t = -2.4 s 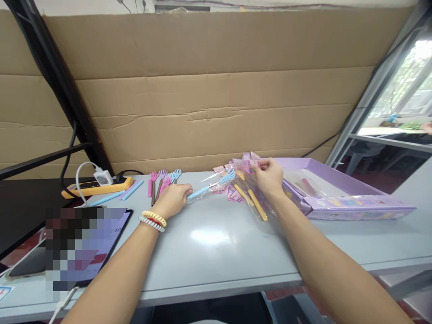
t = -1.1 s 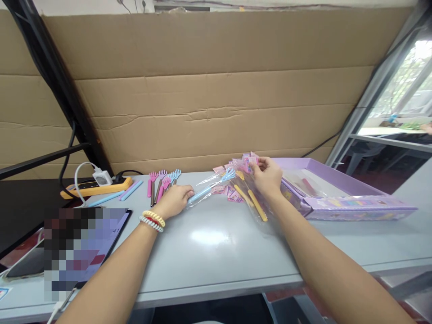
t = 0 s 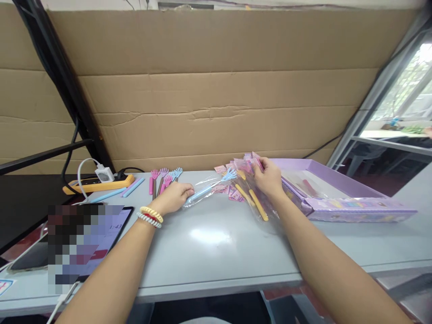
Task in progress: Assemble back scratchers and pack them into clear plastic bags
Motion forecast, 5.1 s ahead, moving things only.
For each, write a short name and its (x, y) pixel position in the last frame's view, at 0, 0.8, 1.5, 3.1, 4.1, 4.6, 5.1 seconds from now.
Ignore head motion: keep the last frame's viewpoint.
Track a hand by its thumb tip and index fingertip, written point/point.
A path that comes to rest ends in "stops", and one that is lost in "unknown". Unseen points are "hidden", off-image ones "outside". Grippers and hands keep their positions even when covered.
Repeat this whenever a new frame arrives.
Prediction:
blue back scratcher in clear plastic bag: (215, 185) (213, 187) (214, 185) (214, 183) (214, 187) (218, 188) (214, 156)
left hand: (192, 191)/(190, 200) (189, 193)/(186, 202) (190, 192)/(187, 201) (189, 191)/(188, 199) (190, 192)/(189, 201) (195, 194)/(193, 202) (205, 182)/(202, 194)
right hand: (253, 163)/(251, 163) (250, 169)/(248, 166) (248, 168)/(248, 166) (248, 170)/(242, 166) (241, 168)/(241, 169) (240, 169)/(246, 170) (214, 191)/(223, 185)

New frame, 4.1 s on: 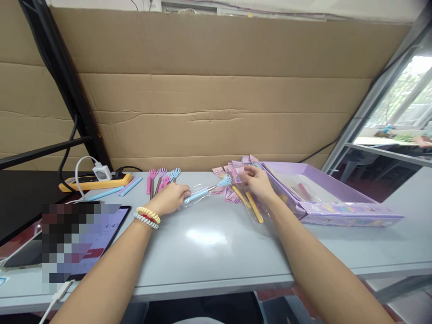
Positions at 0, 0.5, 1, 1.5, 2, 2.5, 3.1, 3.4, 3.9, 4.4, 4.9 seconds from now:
blue back scratcher in clear plastic bag: (212, 188) (215, 190) (213, 159) (213, 163) (218, 156) (216, 152) (230, 155) (254, 169) (262, 179) (264, 185) (264, 185)
left hand: (188, 193)/(186, 201) (192, 194)/(190, 203) (203, 183)/(200, 196) (206, 186)/(203, 197) (213, 188)/(210, 199) (214, 189)/(223, 198) (204, 196)/(203, 193) (202, 199)/(200, 197) (203, 203)/(201, 201) (202, 203)/(200, 201) (183, 192)/(179, 188)
right hand: (238, 171)/(238, 171) (238, 171)/(244, 173) (212, 193)/(221, 187) (207, 204)/(208, 202) (208, 201)/(212, 203) (212, 198)/(225, 199) (235, 184)/(241, 190) (258, 183)/(259, 191) (248, 190)/(259, 189) (236, 187)/(241, 180) (213, 196)/(213, 193)

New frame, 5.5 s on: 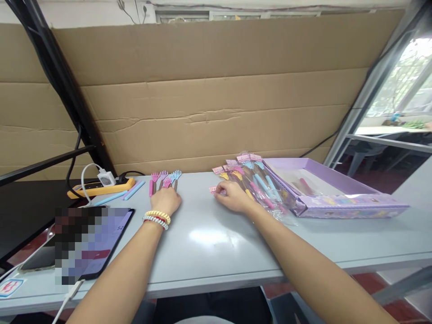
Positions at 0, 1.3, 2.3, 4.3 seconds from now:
telescopic metal back scratcher with blue claw: hidden (210, 183) (204, 185) (249, 160)
right hand: (218, 195)/(217, 197) (223, 173)/(223, 177) (215, 178)/(218, 189) (358, 139)/(352, 135)

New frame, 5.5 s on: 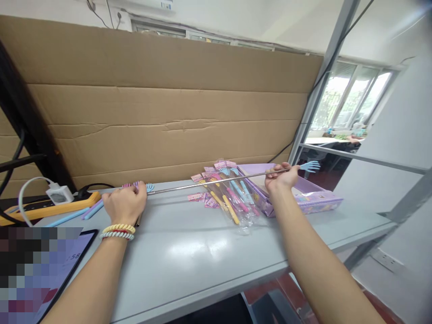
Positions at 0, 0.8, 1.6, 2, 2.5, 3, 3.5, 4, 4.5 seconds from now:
telescopic metal back scratcher with blue claw: (219, 181) (235, 183) (242, 187) (240, 188) (239, 188) (237, 188) (234, 186) stops
left hand: (142, 184)/(140, 197) (224, 217)/(219, 211) outside outside outside outside outside outside outside
right hand: (297, 166)/(284, 166) (229, 167)/(211, 180) (225, 173)/(208, 185) (220, 173)/(205, 187) (219, 174)/(203, 188) (219, 174)/(202, 188) (223, 172)/(206, 184) (223, 172)/(204, 183) (221, 172)/(201, 183)

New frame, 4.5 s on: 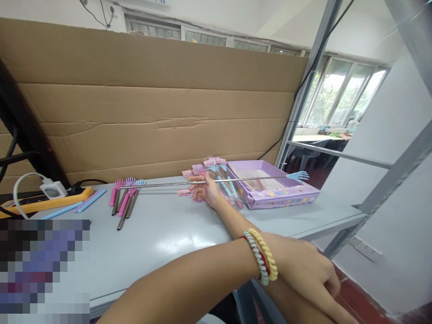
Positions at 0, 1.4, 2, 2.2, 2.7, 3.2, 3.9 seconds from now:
telescopic metal back scratcher with blue claw: (217, 181) (211, 182) (218, 177) (210, 180) (195, 176) (202, 181) (208, 181)
left hand: outside/(316, 307) (351, 315)/(310, 290) (200, 184)/(199, 179) (171, 187)/(164, 184) (130, 189)/(124, 195) (127, 191)/(124, 196) (147, 189)/(144, 190)
right hand: (208, 168)/(190, 179) (203, 170)/(186, 182) (203, 169)/(192, 183) (198, 170)/(194, 180) (255, 157)/(246, 163) (295, 161)/(282, 168) (277, 163)/(269, 168)

